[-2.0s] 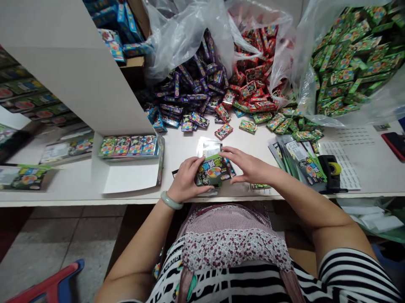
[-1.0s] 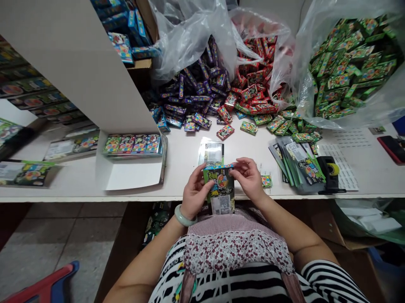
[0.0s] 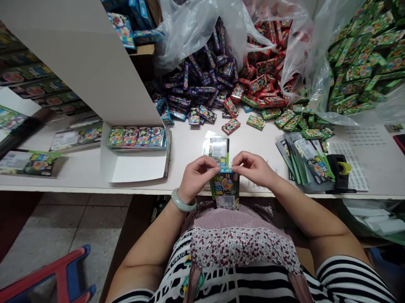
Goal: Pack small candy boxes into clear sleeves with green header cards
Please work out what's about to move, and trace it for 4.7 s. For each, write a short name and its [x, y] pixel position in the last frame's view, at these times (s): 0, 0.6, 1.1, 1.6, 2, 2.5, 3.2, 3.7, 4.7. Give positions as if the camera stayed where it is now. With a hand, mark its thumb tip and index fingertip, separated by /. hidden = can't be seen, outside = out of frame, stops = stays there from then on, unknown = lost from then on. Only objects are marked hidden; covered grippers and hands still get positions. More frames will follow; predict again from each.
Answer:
clear sleeve with green and black header card: [226, 189] [225, 188] [226, 188] [228, 186] [228, 183] [235, 184] [231, 184] [214, 176] [133, 133]
left hand: [221, 168]/[216, 170] [215, 168]/[217, 169] [218, 175]/[219, 169] [221, 166]/[218, 164] [221, 165]/[218, 162] [228, 165]/[225, 164] [230, 167]/[223, 164] [200, 184]/[203, 175] [218, 177]/[209, 155]
right hand: [231, 169]/[235, 168] [232, 176]/[232, 173] [235, 173]/[235, 172] [255, 159]/[252, 155] [267, 159]/[265, 160] [257, 165]/[257, 165] [228, 161]/[230, 160] [230, 158]/[228, 157] [216, 156]/[215, 139]

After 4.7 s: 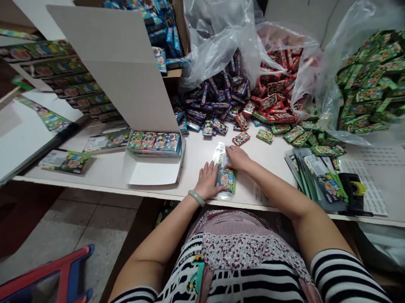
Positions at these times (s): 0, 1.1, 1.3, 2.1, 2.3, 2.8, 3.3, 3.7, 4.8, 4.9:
clear sleeve with green and black header card: [227, 173] [225, 162] [228, 168] [241, 194] [242, 197] [246, 200] [241, 199] [240, 201] [241, 192] [241, 192]
small green candy box: [265, 136] [265, 136] [265, 136] [265, 136] [265, 136] [265, 136] [265, 136] [265, 136] [263, 141] [263, 146]
left hand: [226, 187]/[219, 165] [216, 161]/[214, 155] [222, 163]/[222, 162] [231, 176]/[226, 160] [230, 178]/[228, 170] [235, 176]/[233, 174] [236, 174]/[231, 176] [233, 184]/[232, 181] [231, 173]/[229, 172] [230, 173]/[228, 172]
right hand: [225, 166]/[225, 149] [231, 168]/[231, 155] [233, 172]/[234, 170] [248, 176]/[252, 159] [247, 177]/[247, 171] [249, 178]/[251, 176] [246, 176]/[249, 176] [247, 182]/[248, 182] [263, 151]/[264, 147] [261, 154]/[262, 148]

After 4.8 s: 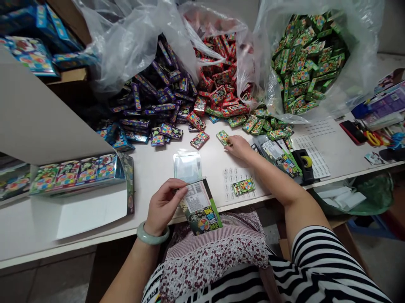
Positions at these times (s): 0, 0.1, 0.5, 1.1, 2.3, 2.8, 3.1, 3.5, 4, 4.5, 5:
clear sleeve with green and black header card: [200, 207] [200, 207] [202, 209] [202, 209] [200, 214] [185, 204] [172, 177] [177, 181] [175, 184] [175, 188] [181, 188]
small green candy box: [223, 138] [225, 143] [223, 143] [224, 144] [224, 144] [224, 143] [224, 143] [224, 145] [207, 173] [212, 163] [200, 178]
left hand: [187, 188]/[186, 187] [186, 188]/[185, 187] [189, 189]/[187, 188] [188, 188]/[185, 185] [195, 191]/[190, 189] [158, 184]/[158, 178] [149, 185]/[141, 179] [189, 195]/[183, 167] [185, 197]/[175, 167] [186, 201]/[178, 170] [190, 202]/[182, 172]
right hand: [226, 148]/[226, 143] [224, 152]/[224, 144] [222, 150]/[225, 140] [237, 168]/[236, 167] [193, 183]/[198, 185] [216, 157]/[211, 156] [224, 152]/[226, 137] [224, 155]/[222, 141] [207, 188]/[198, 168] [212, 179]/[202, 159] [204, 196]/[196, 165]

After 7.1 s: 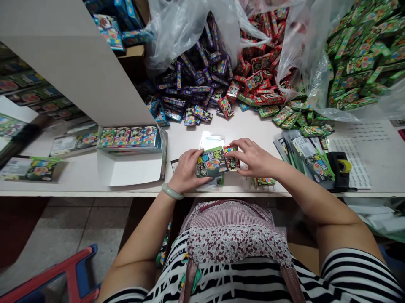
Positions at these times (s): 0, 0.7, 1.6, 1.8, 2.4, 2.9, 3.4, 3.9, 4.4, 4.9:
clear sleeve with green and black header card: [204, 163] [197, 164] [198, 160] [200, 162] [204, 161] [205, 164] [209, 161] [194, 164] [177, 170] [177, 168]
small purple candy box: [202, 114] [201, 113] [239, 134] [241, 136] [235, 151] [234, 155] [232, 153] hidden hidden hidden
left hand: [211, 177]/[205, 149] [205, 178]/[195, 150] [206, 174]/[197, 146] [206, 175]/[198, 148] [211, 175]/[205, 146] [213, 178]/[206, 148] [214, 178]/[207, 149] [204, 182]/[187, 149] [187, 187]/[166, 155] [188, 184]/[169, 153]
right hand: [238, 169]/[223, 157] [208, 118]/[207, 118] [237, 144]/[236, 133] [243, 148]/[236, 128] [233, 165]/[227, 141] [233, 168]/[229, 144] [229, 170]/[228, 144] [195, 128]/[192, 126] [159, 119]/[148, 114] [210, 118]/[198, 114]

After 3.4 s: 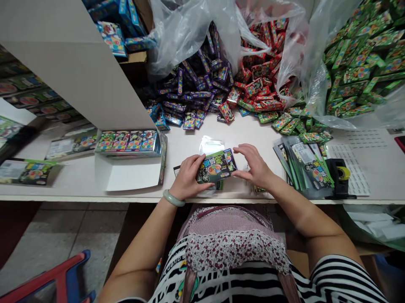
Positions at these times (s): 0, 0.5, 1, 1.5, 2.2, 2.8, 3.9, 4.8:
clear sleeve with green and black header card: [209, 167] [194, 170] [177, 176] [177, 174] [199, 164] [202, 165] [206, 170] [219, 195]
small blue candy box: hidden hidden hidden [206, 125] [246, 140] [248, 146] [235, 166] [218, 170]
small blue candy box: hidden hidden hidden [189, 125] [198, 135] stops
small blue candy box: hidden hidden hidden [199, 119] [211, 128] stops
left hand: [213, 184]/[207, 154] [203, 188]/[187, 155] [186, 193]/[166, 161] [188, 190]/[169, 158] [205, 179]/[195, 150] [208, 180]/[200, 151] [213, 186]/[208, 155] [214, 187]/[205, 167]
right hand: [229, 176]/[228, 150] [195, 133]/[192, 130] [159, 123]/[149, 118] [210, 122]/[199, 119] [249, 139]/[243, 135] [253, 157]/[248, 134] [237, 181]/[229, 159] [230, 175]/[231, 159]

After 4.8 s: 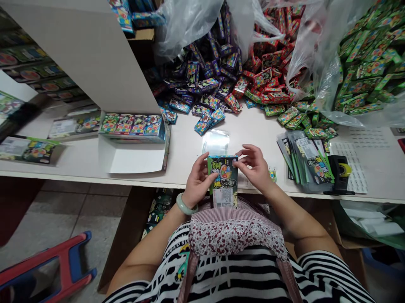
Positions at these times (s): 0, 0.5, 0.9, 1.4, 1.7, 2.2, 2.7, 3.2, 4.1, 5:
clear sleeve with green and black header card: [223, 182] [222, 183] [221, 184] [220, 187] [221, 186] [222, 187] [220, 181] [226, 180] [225, 181] [127, 121]
small blue candy box: [223, 158] [222, 160] [221, 162] [219, 167] [221, 168] [222, 168] hidden hidden hidden hidden
left hand: [218, 174]/[210, 154] [214, 171]/[211, 161] [213, 164]/[212, 160] [214, 165]/[212, 168] [215, 166]/[212, 168] [212, 167]/[213, 172] [213, 165]/[211, 162] [217, 162]/[214, 159] [225, 164]/[219, 161] [131, 132]/[133, 119]
right hand: [234, 164]/[236, 148] [234, 162]/[233, 160] [230, 166]/[229, 161] [226, 165]/[229, 166] [227, 165]/[230, 167] [231, 173]/[231, 171] [254, 151]/[249, 148] [261, 158]/[261, 159] [223, 157]/[226, 158] [227, 157]/[227, 155]

